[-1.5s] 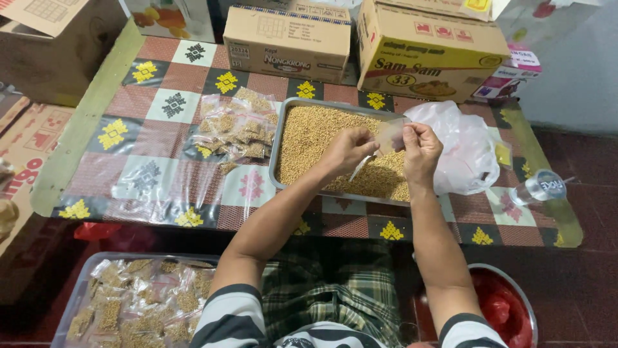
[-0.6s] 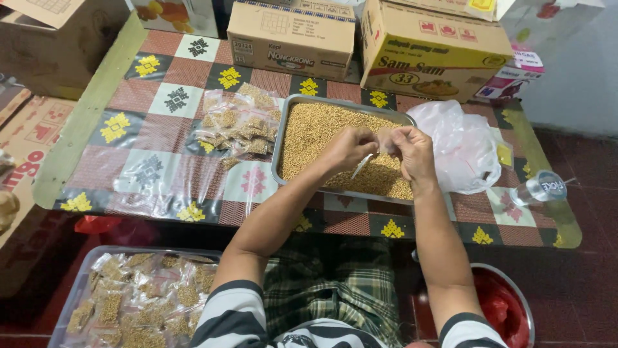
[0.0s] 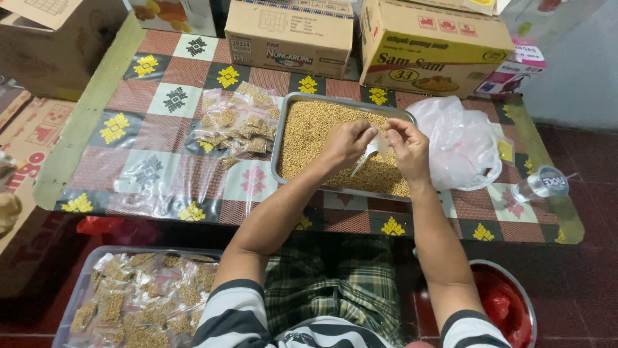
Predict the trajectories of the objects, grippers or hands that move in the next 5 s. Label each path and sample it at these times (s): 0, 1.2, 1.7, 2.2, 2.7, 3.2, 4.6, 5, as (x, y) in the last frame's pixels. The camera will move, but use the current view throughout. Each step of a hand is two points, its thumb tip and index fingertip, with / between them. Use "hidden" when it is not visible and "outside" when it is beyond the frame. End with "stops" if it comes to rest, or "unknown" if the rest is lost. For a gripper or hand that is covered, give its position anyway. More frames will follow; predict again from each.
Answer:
white plastic spoon: (364, 159) (364, 159) (364, 159) (364, 159) (364, 159) (364, 159) (370, 149) (389, 146)
small clear zip bag: (380, 139) (373, 136) (372, 135) (377, 137) (378, 141) (375, 140) (360, 122) (356, 120)
left hand: (374, 132)/(370, 140) (383, 141)/(377, 124) (378, 144)/(372, 127) (374, 137)/(370, 133) (374, 137)/(371, 142) (383, 151)/(380, 134) (371, 129)/(364, 113) (370, 128)/(361, 109)
right hand: (388, 130)/(389, 122) (372, 141)/(375, 147) (382, 139)/(383, 129) (389, 134)/(383, 139) (386, 142)/(381, 138) (380, 148)/(378, 147) (369, 156)/(367, 155) (389, 138)/(384, 139)

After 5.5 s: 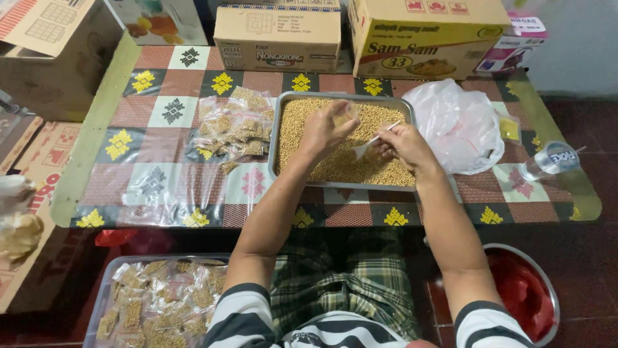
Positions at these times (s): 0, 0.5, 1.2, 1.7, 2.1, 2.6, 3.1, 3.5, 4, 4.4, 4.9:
white plastic spoon: (374, 140) (395, 117) (362, 140) (348, 154) stops
small clear zip bag: (347, 115) (353, 130) (352, 118) (368, 133) (368, 139) (369, 141) (327, 111) hidden hidden hidden hidden
left hand: (359, 122)/(350, 110) (358, 143)/(352, 124) (361, 126)/(353, 113) (368, 130)/(372, 125) (369, 137)/(373, 132) (373, 137)/(373, 135) (318, 99)/(324, 97) (244, 108)/(238, 98) (419, 269)/(432, 281) (373, 335)/(396, 343) (345, 117)/(342, 118)
right hand: (378, 130)/(375, 137) (412, 109)/(406, 110) (363, 151)/(362, 128) (374, 134)/(373, 128) (372, 132)/(371, 132) (375, 129)/(374, 132) (413, 122)/(406, 121) (460, 122)/(454, 132) (448, 143)/(458, 133) (451, 139)/(465, 116) (384, 131)/(381, 122)

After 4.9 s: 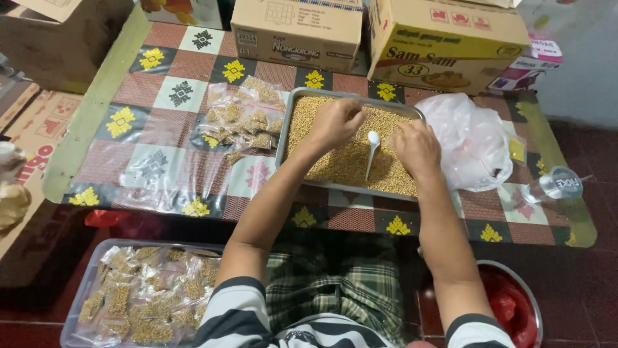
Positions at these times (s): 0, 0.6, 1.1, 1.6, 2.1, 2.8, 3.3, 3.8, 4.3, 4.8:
white plastic spoon: (372, 152) (372, 152) (372, 152) (372, 152) (372, 152) (372, 152) (376, 142) (387, 142) (394, 136) (407, 123)
small clear zip bag: (392, 139) (384, 136) (381, 135) (383, 136) (376, 143) (373, 142) (360, 124) (357, 119) (359, 124) (364, 132)
left hand: (364, 119)/(360, 119) (372, 133)/(369, 124) (381, 141)/(374, 138) (375, 134)/(372, 145) (378, 133)/(373, 149) (381, 147)/(381, 141) (369, 131)/(366, 116) (367, 126)/(364, 112) (365, 135)/(361, 119) (365, 145)/(365, 128)
right hand: (399, 137)/(397, 127) (386, 137)/(387, 132) (381, 133)/(382, 142) (394, 134)/(389, 127) (377, 148)/(379, 140) (382, 141)/(376, 141) (382, 170)/(377, 168) (397, 133)/(393, 130) (403, 129)/(398, 128) (420, 117)/(415, 117)

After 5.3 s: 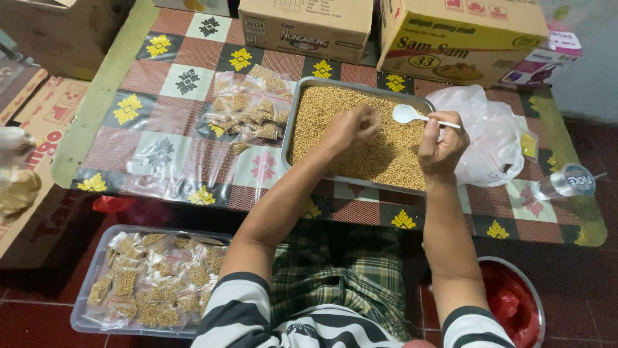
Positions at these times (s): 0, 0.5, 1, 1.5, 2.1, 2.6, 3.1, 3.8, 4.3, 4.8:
white plastic spoon: (421, 117) (378, 144) stops
small clear zip bag: (369, 123) (384, 119) (388, 132) (386, 131) hidden hidden hidden hidden hidden hidden
small clear zip bag: hidden hidden hidden hidden hidden hidden hidden (409, 111) (388, 113) (384, 117)
left hand: (378, 134)/(375, 118) (375, 128)/(393, 109) (388, 131)/(390, 127) (388, 131)/(389, 130) (297, 82)/(299, 80) (328, 94)/(330, 89) (346, 106)/(347, 104) (374, 124)/(374, 122) (384, 122)/(382, 125) (379, 123)/(382, 122)
right hand: (432, 120)/(426, 118) (396, 127)/(392, 120) (392, 130)/(390, 127) (392, 131)/(392, 131) (479, 114)/(472, 118) (455, 147)/(464, 143) (486, 125)/(486, 122) (424, 102)/(422, 97) (391, 109)/(390, 103) (390, 113)/(390, 110)

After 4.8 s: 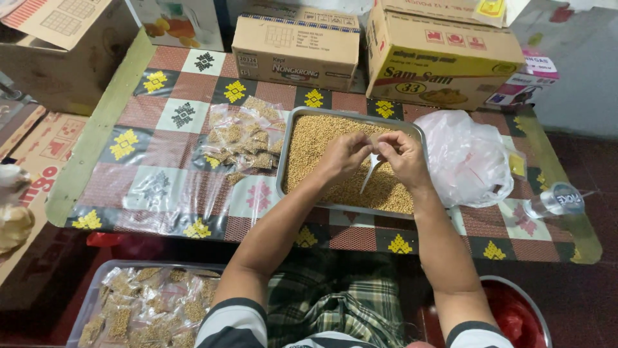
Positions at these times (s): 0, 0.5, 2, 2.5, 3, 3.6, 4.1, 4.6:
left hand: (369, 152)/(371, 150) (370, 152)/(370, 150) (370, 143)/(362, 153) (368, 153)/(370, 150) (365, 156)/(367, 156) (364, 160)/(364, 156) (364, 160)/(363, 152) (373, 170)/(372, 147)
right hand: (378, 142)/(379, 139) (382, 140)/(378, 141) (368, 153)/(369, 149) (371, 150)/(368, 149) (373, 152)/(369, 152) (367, 153)/(364, 149) (371, 156)/(369, 150) (376, 153)/(367, 151)

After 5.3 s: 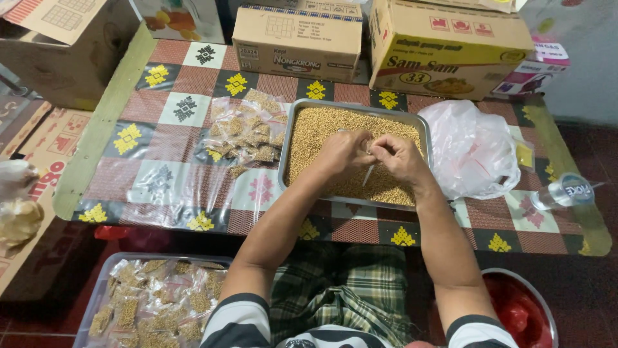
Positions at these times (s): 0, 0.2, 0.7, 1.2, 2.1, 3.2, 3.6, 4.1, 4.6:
white plastic spoon: (369, 172) (369, 172) (369, 172) (369, 172) (369, 172) (389, 141) (388, 147) (376, 156) (406, 124)
small clear zip bag: (368, 147) (368, 142) (366, 147) (371, 148) (372, 144) (352, 125) (353, 124) (353, 126) (363, 136)
left hand: (373, 163)/(368, 143) (375, 159)/(369, 143) (369, 160)/(367, 141) (374, 165)/(369, 146) (379, 160)/(375, 146) (366, 134)/(357, 121) (364, 134)/(357, 120) (365, 134)/(357, 121) (367, 148)/(362, 131)
right hand: (374, 150)/(371, 154) (376, 143)/(374, 147) (368, 155)/(363, 149) (369, 155)/(371, 156) (375, 150)/(371, 151) (391, 139)/(387, 134) (396, 135)/(391, 143) (384, 146)/(381, 146) (426, 116)/(422, 116)

